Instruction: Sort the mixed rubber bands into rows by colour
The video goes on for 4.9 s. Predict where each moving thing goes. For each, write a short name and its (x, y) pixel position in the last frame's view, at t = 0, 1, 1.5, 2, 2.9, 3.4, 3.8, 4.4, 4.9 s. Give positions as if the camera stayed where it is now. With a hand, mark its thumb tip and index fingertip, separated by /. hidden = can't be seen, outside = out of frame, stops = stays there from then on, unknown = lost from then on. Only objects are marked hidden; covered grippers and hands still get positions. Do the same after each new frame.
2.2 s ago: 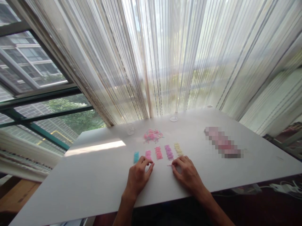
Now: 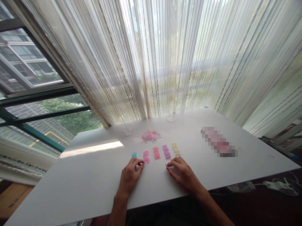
purple rubber band: (167, 164) (167, 165) (167, 165) (167, 165) (169, 158) hidden hidden hidden hidden
left hand: (143, 164)/(145, 163) (142, 163)/(144, 162) (162, 167)/(163, 164) (164, 165)/(165, 167) (166, 159)/(167, 159) (163, 160)/(164, 162) (147, 142)/(147, 138) (160, 136)/(157, 129) (156, 137)/(154, 130)
right hand: (169, 167)/(167, 168) (169, 165)/(169, 168) (174, 162)/(171, 164) (171, 165)/(170, 167) (178, 158)/(175, 158) (183, 155)/(180, 154) (177, 135)/(175, 137) (173, 129)/(171, 131) (173, 130)/(171, 131)

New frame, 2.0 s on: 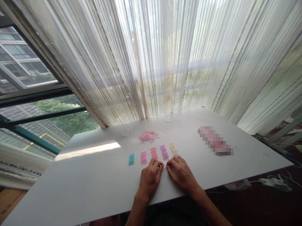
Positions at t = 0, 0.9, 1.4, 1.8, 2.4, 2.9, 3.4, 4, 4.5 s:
purple rubber band: (165, 165) (166, 158) hidden hidden hidden hidden hidden hidden hidden
left hand: (161, 166)/(163, 167) (164, 160)/(165, 159) (160, 160)/(162, 162) (145, 142)/(145, 139) (158, 136)/(155, 130) (153, 137)/(152, 130) (158, 135)/(158, 131) (153, 136)/(152, 131) (153, 131)/(149, 134)
right hand: (168, 166)/(167, 167) (175, 158)/(172, 158) (180, 155)/(178, 154) (174, 135)/(173, 136) (171, 129)/(169, 131) stops

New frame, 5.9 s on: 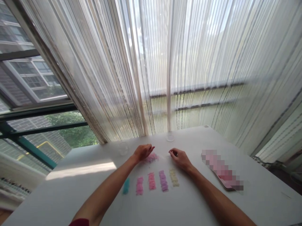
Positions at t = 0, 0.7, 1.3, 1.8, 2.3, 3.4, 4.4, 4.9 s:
handful of mixed rubber bands: (151, 149) (150, 142) hidden hidden hidden (150, 196) (153, 209) (154, 209)
left hand: (153, 151)/(151, 149) (153, 143)/(153, 139) unknown
right hand: (170, 152)/(168, 154) (164, 143)/(164, 141) (149, 128)/(141, 133) (148, 137)/(142, 145) (157, 184)/(147, 189) (151, 187)/(149, 192) (165, 214)/(160, 205) (162, 204)/(160, 206)

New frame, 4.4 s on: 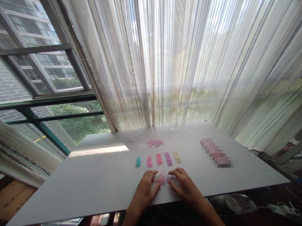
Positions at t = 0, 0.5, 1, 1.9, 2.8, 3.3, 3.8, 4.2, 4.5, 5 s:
left hand: (159, 183)/(159, 174) (158, 178)/(160, 178) (159, 174)/(160, 176) (158, 185)/(160, 188) (161, 177)/(164, 177) (161, 177)/(163, 177) (160, 175)/(162, 175) (164, 180)/(165, 172) (167, 185)/(166, 172) (165, 183)/(167, 174)
right hand: (171, 181)/(167, 175) (168, 176)/(166, 177) (169, 172)/(168, 174) (167, 178)/(164, 178) (168, 176)/(166, 177) (169, 175)/(168, 177) (169, 173)/(168, 176) stops

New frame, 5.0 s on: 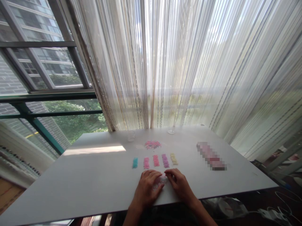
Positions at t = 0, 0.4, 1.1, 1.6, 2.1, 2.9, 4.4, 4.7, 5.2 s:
pink rubber band: hidden (163, 169) (162, 171) (162, 171) (162, 172) (161, 171) (153, 164) (147, 164) (145, 166)
left hand: (162, 184)/(163, 175) (162, 172)/(162, 168) (160, 172)/(161, 171) (160, 172)/(161, 172) (161, 172)/(161, 172) (160, 172)/(160, 172) (154, 162)/(154, 164) (148, 163)/(147, 165) (143, 164)/(142, 164)

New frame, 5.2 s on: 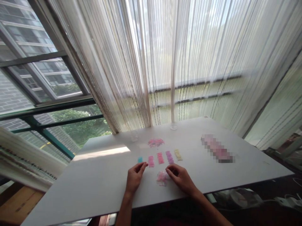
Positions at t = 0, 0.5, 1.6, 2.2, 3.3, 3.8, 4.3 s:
left hand: (147, 164)/(147, 163) (157, 166)/(158, 166) (160, 170)/(161, 168) (157, 164)/(159, 163) (159, 168)/(161, 167) (162, 177)/(164, 176) (162, 173)/(164, 171)
right hand: (166, 169)/(166, 173) (164, 169)/(163, 167) (166, 168)/(164, 169) (167, 166)/(165, 167) (171, 171)/(169, 173) (170, 177)/(167, 174) (167, 174)/(165, 174)

